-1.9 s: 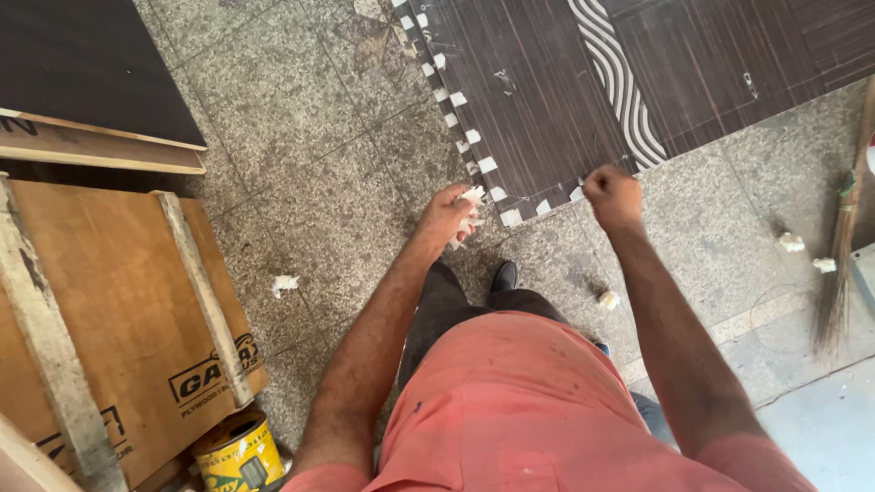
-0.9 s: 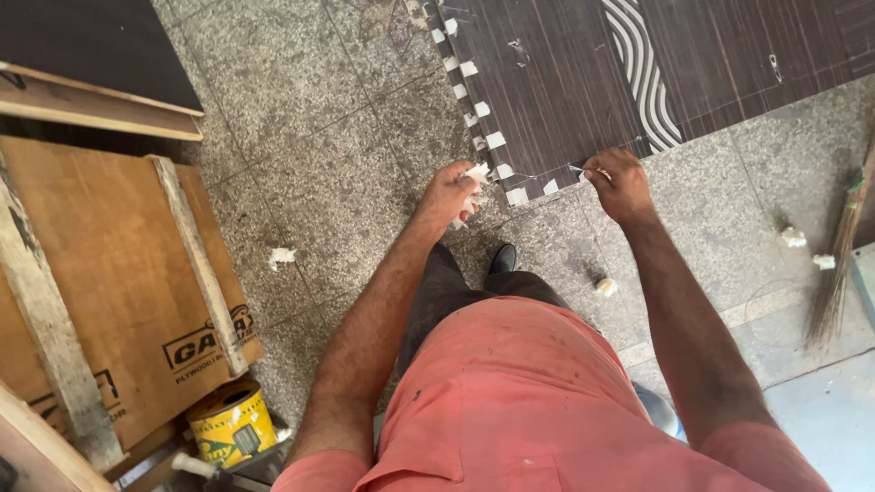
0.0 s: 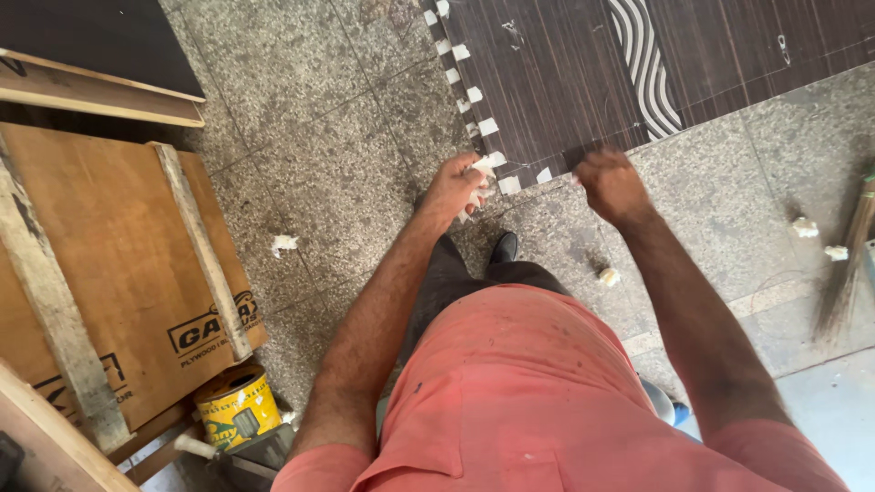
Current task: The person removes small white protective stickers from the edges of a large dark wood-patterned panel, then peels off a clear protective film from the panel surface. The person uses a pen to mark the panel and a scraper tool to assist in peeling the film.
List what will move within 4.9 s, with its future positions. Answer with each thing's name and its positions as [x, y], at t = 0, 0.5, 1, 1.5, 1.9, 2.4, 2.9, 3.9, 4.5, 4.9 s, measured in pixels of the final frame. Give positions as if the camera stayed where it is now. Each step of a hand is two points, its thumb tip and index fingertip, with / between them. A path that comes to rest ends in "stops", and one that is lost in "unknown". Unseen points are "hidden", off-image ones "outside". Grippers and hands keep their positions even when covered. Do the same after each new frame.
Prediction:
crumpled wad of white tape stickers: [480, 182] [520, 180] [543, 160] [488, 154] [504, 138] [501, 139] [502, 144] [485, 148] [474, 156] [470, 162]
left hand: [480, 173]/[488, 167] [525, 182]/[527, 178] [537, 182]/[539, 177] [486, 153]/[492, 141] [503, 136]/[507, 120] [498, 141]/[509, 129] [498, 140]/[508, 127] [482, 143]/[492, 134] [471, 155]/[476, 143] [466, 161]/[473, 155]
right hand: [589, 176]/[582, 181] [571, 190]/[566, 191] [537, 223]/[533, 215] [568, 176]/[580, 154] [550, 178]/[562, 148] [548, 176]/[560, 150] [562, 147]/[565, 151] [547, 165]/[556, 155] [536, 168]/[538, 168] [522, 176]/[528, 174]

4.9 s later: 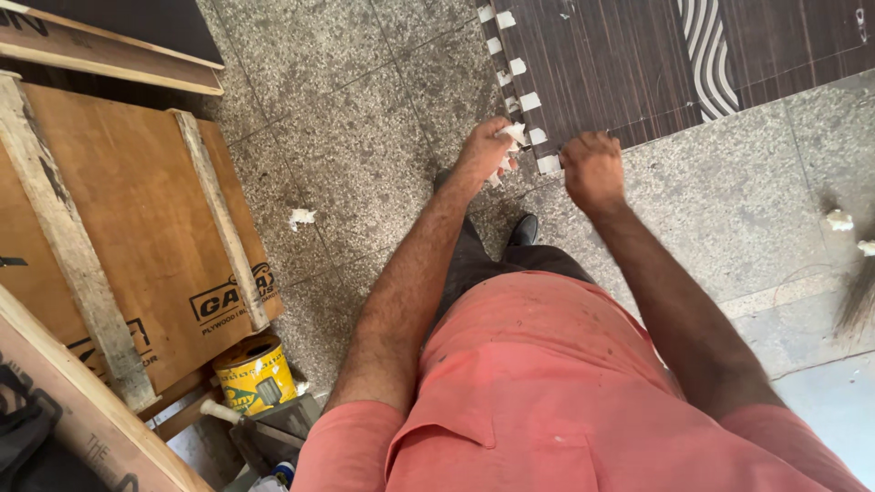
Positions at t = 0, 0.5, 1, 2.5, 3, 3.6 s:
crumpled wad of white tape stickers: [511, 141] [509, 146] [517, 154] [718, 114] [656, 56] [665, 246]
left hand: [508, 139]/[515, 133] [508, 141]/[514, 134] [515, 151]/[523, 148] [699, 125]/[744, 98] [604, 107]/outside outside
right hand: [565, 158]/[572, 156] [550, 162]/[554, 156] [550, 185]/[552, 186] [769, 90]/[732, 35] [708, 7]/[680, 5] [703, 243]/[718, 219]

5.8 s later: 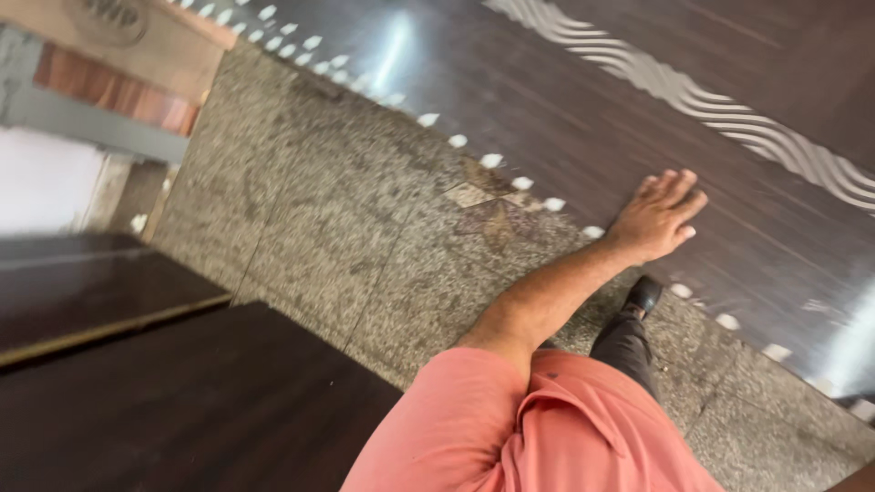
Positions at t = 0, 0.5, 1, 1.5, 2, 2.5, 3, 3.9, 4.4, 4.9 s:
blue pen: hidden [633, 163] [374, 25] outside outside [277, 82] [209, 92] [114, 51] [125, 67] [185, 96]
large dark wood-patterned panel with wavy stripe: [629, 137] [629, 137] [629, 137] [387, 37] [355, 19] [339, 68] [307, 67] stops
left hand: [694, 228]/[700, 186] [392, 59]/[373, 31] outside outside outside [143, 6]/[124, 2] [203, 102]/[198, 76] [116, 57]/[122, 49] [114, 47]/[122, 47] [155, 42]/[164, 40]

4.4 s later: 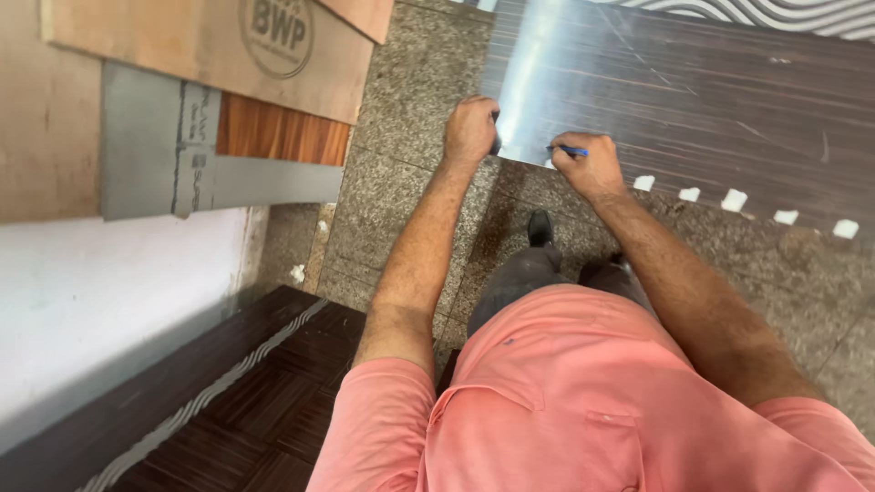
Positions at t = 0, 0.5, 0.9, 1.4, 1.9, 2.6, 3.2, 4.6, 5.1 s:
blue pen: [570, 150] [722, 189] outside outside outside outside outside hidden hidden
left hand: [489, 113]/[498, 110] [597, 102]/[609, 95] [731, 122]/[746, 116] outside outside outside outside outside outside
right hand: [560, 153]/[554, 142] [709, 186]/[705, 174] [866, 225]/[864, 211] outside outside outside outside unknown

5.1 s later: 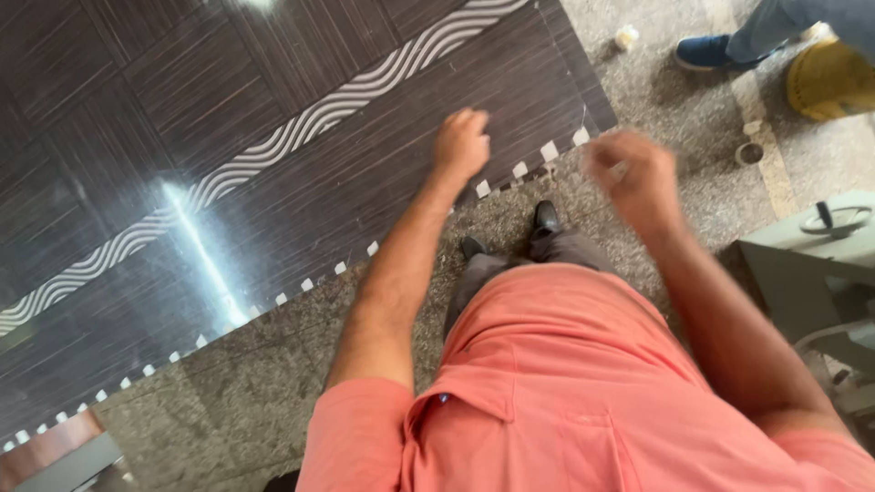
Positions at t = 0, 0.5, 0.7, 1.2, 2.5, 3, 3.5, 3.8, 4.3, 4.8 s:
left hand: [491, 135]/[490, 114] [527, 161]/[560, 107] [522, 156]/[560, 105] [522, 158]/[563, 107] [537, 217]/[564, 171] [537, 232]/[549, 179] [553, 227]/[552, 176] [558, 222]/[550, 174] stops
right hand: [582, 163]/[580, 150] [594, 140]/[597, 101] [592, 139]/[594, 109] [592, 138]/[594, 108] [601, 163]/[596, 172] [586, 207]/[596, 178] [600, 187]/[606, 181] [593, 172]/[600, 173] [596, 174]/[602, 176] [600, 181]/[603, 177]

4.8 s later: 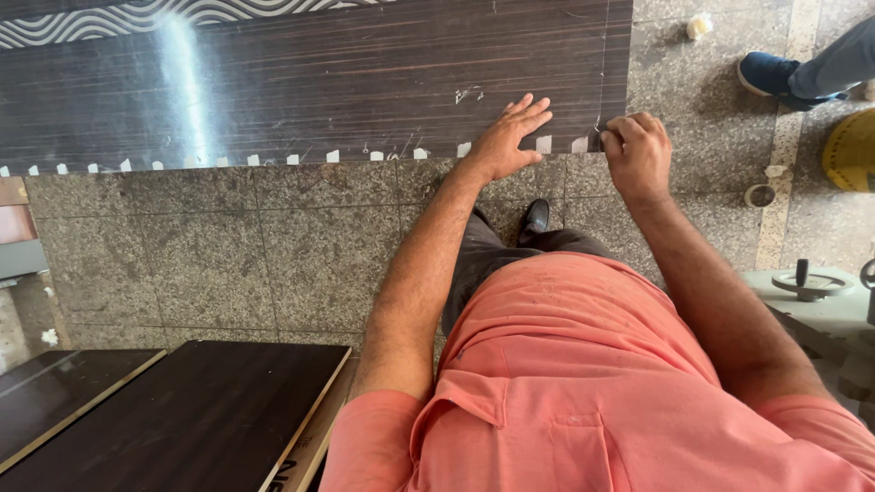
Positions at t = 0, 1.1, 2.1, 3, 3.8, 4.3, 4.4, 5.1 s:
left hand: [543, 162]/[553, 113] [527, 149]/[529, 108] [559, 142]/[569, 118] [581, 138]/[574, 137] [575, 148]/[568, 151] [525, 144]/[525, 134] stops
right hand: [603, 133]/[607, 131] [597, 150]/[602, 156] [596, 143]/[599, 127] [602, 153]/[609, 141] [580, 140]/[589, 130] [594, 124]/[591, 118] [591, 130]/[590, 115] [589, 133]/[582, 123]

